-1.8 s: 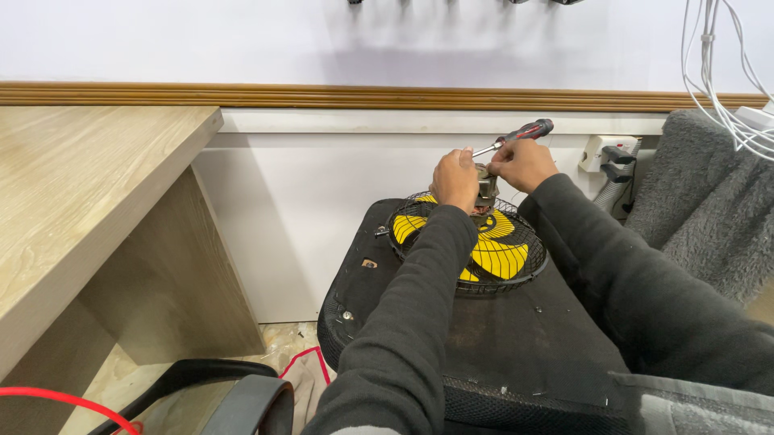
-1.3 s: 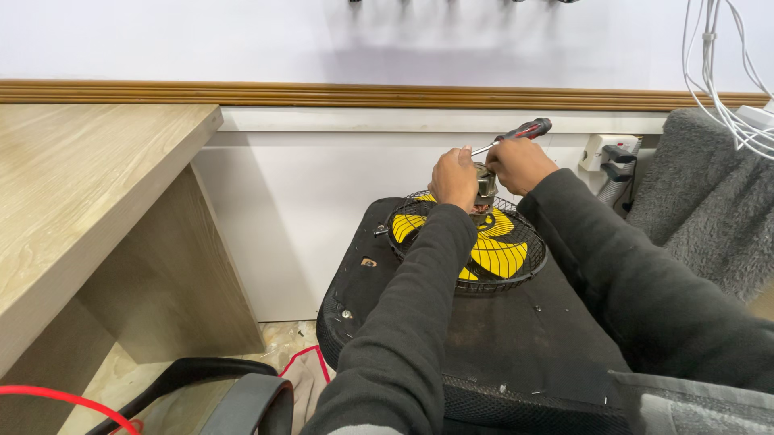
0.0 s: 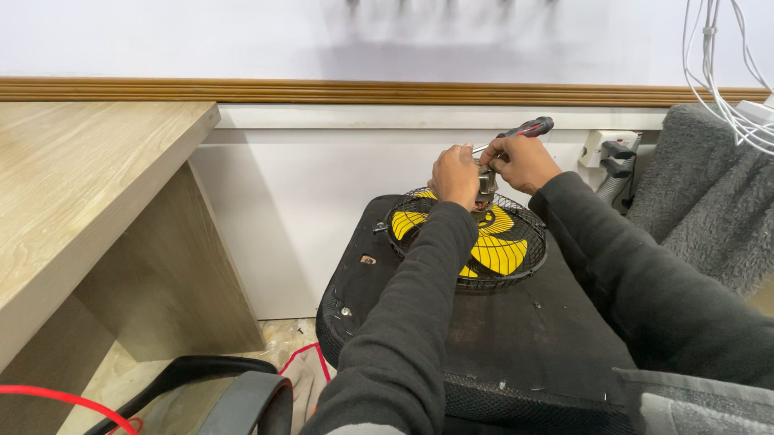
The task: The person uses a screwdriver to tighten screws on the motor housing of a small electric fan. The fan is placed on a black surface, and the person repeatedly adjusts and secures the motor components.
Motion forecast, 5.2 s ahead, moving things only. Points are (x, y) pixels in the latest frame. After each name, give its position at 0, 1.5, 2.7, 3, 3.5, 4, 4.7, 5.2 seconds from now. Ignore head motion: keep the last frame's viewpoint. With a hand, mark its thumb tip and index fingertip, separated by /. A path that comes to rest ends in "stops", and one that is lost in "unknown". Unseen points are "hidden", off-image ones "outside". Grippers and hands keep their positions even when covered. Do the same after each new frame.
red and black screwdriver: (519, 132) (524, 133) (520, 141) (517, 153) (517, 165) (518, 166) (539, 145) (569, 117)
left hand: (468, 145)/(470, 159) (469, 146)/(470, 155) (471, 149)/(471, 159) (471, 150)/(469, 160) (476, 151)/(470, 158) (474, 151)/(468, 161) (479, 152)/(478, 163) (496, 170)/(494, 166)
right hand: (493, 164)/(488, 162) (482, 163)/(497, 163) (510, 151)/(506, 148) (522, 186)/(520, 181) (497, 185)/(498, 179) (495, 191)/(492, 184) (526, 137)/(520, 146) (534, 130)/(544, 115)

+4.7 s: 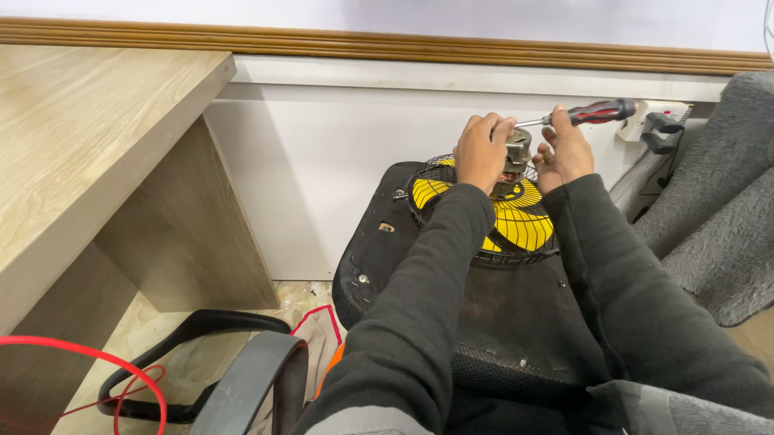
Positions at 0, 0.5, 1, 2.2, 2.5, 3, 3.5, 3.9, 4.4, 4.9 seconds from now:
red and black screwdriver: (578, 116) (618, 84) (606, 82) (583, 78) (564, 75) (568, 74) (570, 72) (586, 78) (583, 80) (579, 72)
left hand: (510, 121)/(507, 133) (527, 142)/(525, 137) (528, 144)/(527, 141) (539, 147)/(530, 144) (536, 147)/(535, 141) (537, 146)/(536, 142) (539, 144)/(534, 140) (539, 142)/(535, 143) (535, 144)/(533, 142) (537, 148)/(530, 146)
right hand: (564, 107)/(555, 117) (575, 98)/(589, 81) (570, 105)/(579, 93) (546, 127)/(551, 126) (543, 126)/(534, 128) (546, 122)/(537, 125) (548, 119)/(546, 117) (552, 123)/(547, 122) (545, 125)/(552, 127) (544, 120)/(549, 126)

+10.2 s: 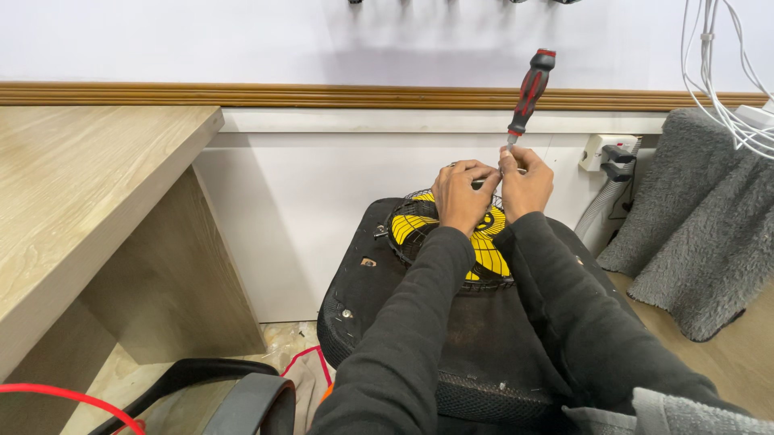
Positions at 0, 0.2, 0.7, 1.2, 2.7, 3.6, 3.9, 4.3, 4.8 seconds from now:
red and black screwdriver: (522, 112) (521, 112) (514, 111) (519, 112) (558, 132) (561, 166) (527, 167) (513, 167) (510, 168)
left hand: (499, 177)/(494, 177) (499, 177)/(494, 177) (496, 174)/(495, 172) (500, 176)/(495, 170) (501, 183)/(498, 182) (494, 189)/(453, 157) (490, 190)/(454, 159) (494, 187)/(456, 156) (407, 201)/(393, 217)
right hand: (504, 153)/(508, 153) (503, 154)/(509, 155) (502, 154)/(510, 152) (503, 156)/(504, 153) (514, 170)/(508, 161) (518, 181)/(513, 184) (507, 186)/(501, 191) stops

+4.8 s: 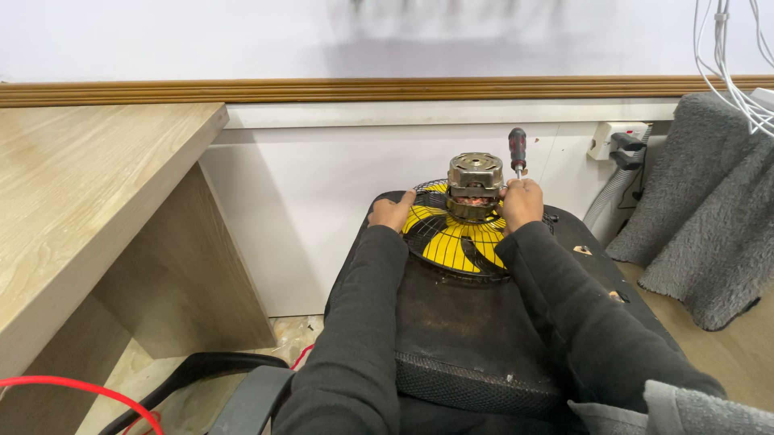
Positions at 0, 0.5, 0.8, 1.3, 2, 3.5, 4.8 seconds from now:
red and black screwdriver: (518, 157) (517, 157) (564, 145) (586, 142) (586, 141) (540, 118) (575, 134)
left hand: (412, 193)/(399, 209) (409, 193)/(392, 198) (489, 169)/(486, 161) (491, 179)/(497, 176) (499, 185)/(502, 175) (507, 190)/(507, 184) (500, 176)/(502, 167)
right hand: (513, 181)/(507, 183) (516, 182)/(511, 181) (534, 173)/(533, 174) (530, 168)/(529, 167) (529, 167)/(526, 168) (522, 160)/(512, 170) (527, 159)/(518, 164)

